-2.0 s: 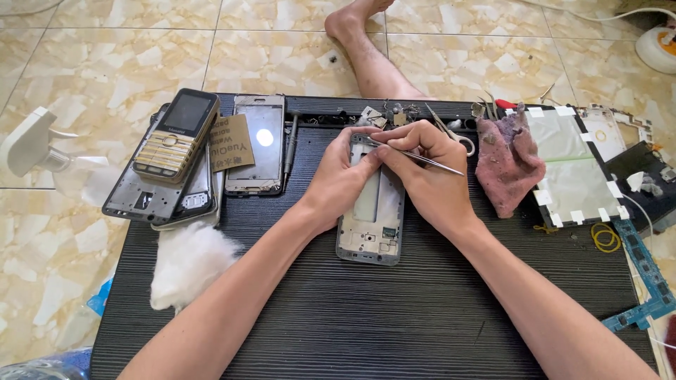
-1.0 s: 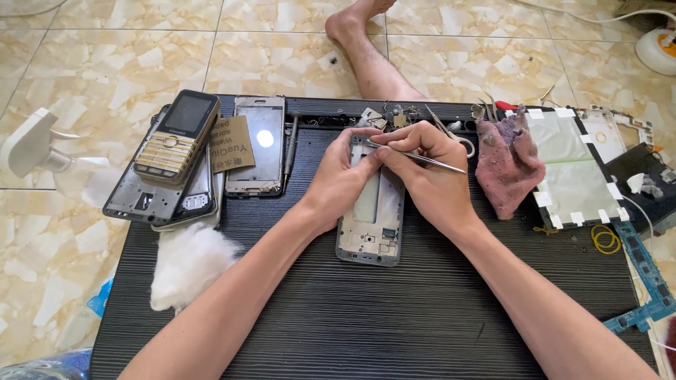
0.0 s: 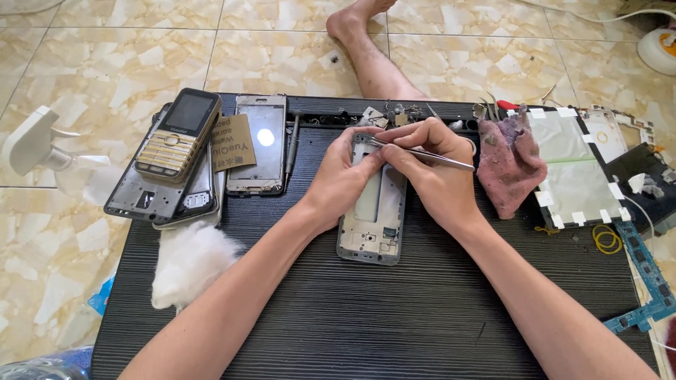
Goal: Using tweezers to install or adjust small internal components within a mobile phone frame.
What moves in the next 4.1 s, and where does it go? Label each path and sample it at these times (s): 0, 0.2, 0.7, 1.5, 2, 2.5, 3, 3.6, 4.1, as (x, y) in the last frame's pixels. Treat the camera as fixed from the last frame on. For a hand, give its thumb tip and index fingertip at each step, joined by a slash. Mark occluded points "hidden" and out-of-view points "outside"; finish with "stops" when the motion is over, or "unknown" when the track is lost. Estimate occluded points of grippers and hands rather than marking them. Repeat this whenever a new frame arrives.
silver metal tweezers: (424, 154) (421, 153) (424, 154) (433, 142) (435, 142) (422, 151) (418, 154) (413, 157) (409, 158)
left hand: (389, 154)/(387, 133) (390, 154)/(388, 132) (388, 155)/(386, 132) (371, 121)/(387, 132) (359, 126)/(369, 135) (364, 126)/(379, 124) (379, 188)/(386, 135) stops
right hand: (384, 148)/(396, 150) (384, 147)/(395, 148) (384, 147)/(396, 148) (392, 131)/(408, 138) (394, 134)/(411, 135) (380, 148)/(396, 147) (374, 151)/(388, 150) (372, 152)/(385, 152) (370, 154)/(381, 153)

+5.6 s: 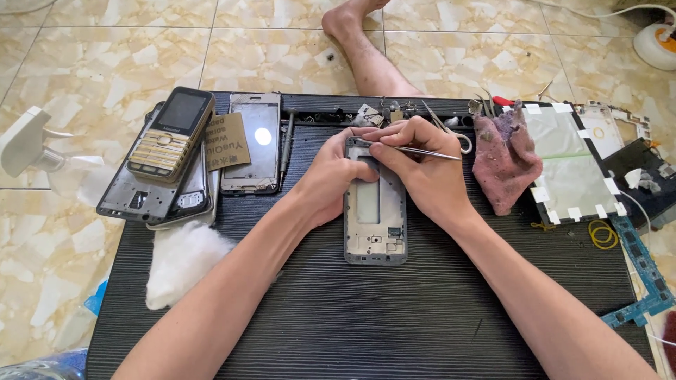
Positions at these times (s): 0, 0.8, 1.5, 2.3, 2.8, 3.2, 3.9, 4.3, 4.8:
left hand: (374, 182)/(380, 133) (375, 187)/(383, 139) (377, 187)/(382, 138) (378, 184)/(383, 140) (378, 180)/(383, 144) (379, 184)/(385, 146) (378, 183)/(385, 145) (378, 182)/(385, 143) (384, 173)/(380, 123)
right hand: (363, 146)/(376, 144) (369, 145)/(381, 145) (368, 148)/(381, 149) (370, 148)/(381, 147) (382, 144)/(390, 135) (379, 144)/(385, 135) (380, 145)/(384, 134) (384, 144)/(389, 136) (370, 145)/(384, 142)

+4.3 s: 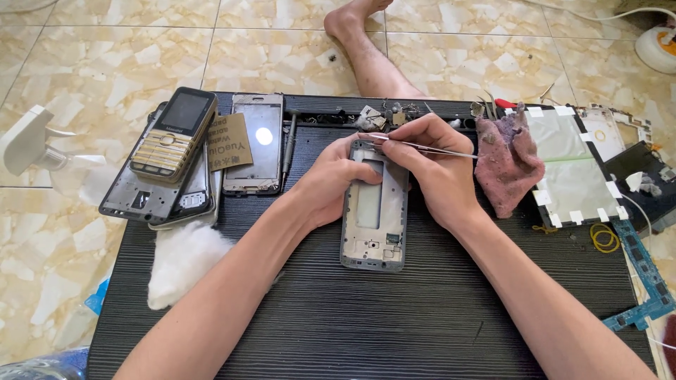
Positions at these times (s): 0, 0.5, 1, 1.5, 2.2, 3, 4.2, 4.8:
gray metal phone midframe: (376, 205) (389, 198) (387, 194) (382, 192) stops
silver metal tweezers: (425, 147) (411, 160) (406, 161) (394, 162) (393, 161) (394, 160) (395, 158) (402, 153)
left hand: (381, 184)/(389, 145) (387, 176)/(384, 125) (386, 166)/(376, 119) (379, 165)/(373, 118) stops
right hand: (387, 147)/(393, 138) (373, 147)/(387, 144) (373, 146)/(382, 152) (361, 146)/(367, 152) (358, 144)/(365, 152) (360, 145)/(367, 151) (359, 149)/(365, 150) (364, 142)/(371, 148)

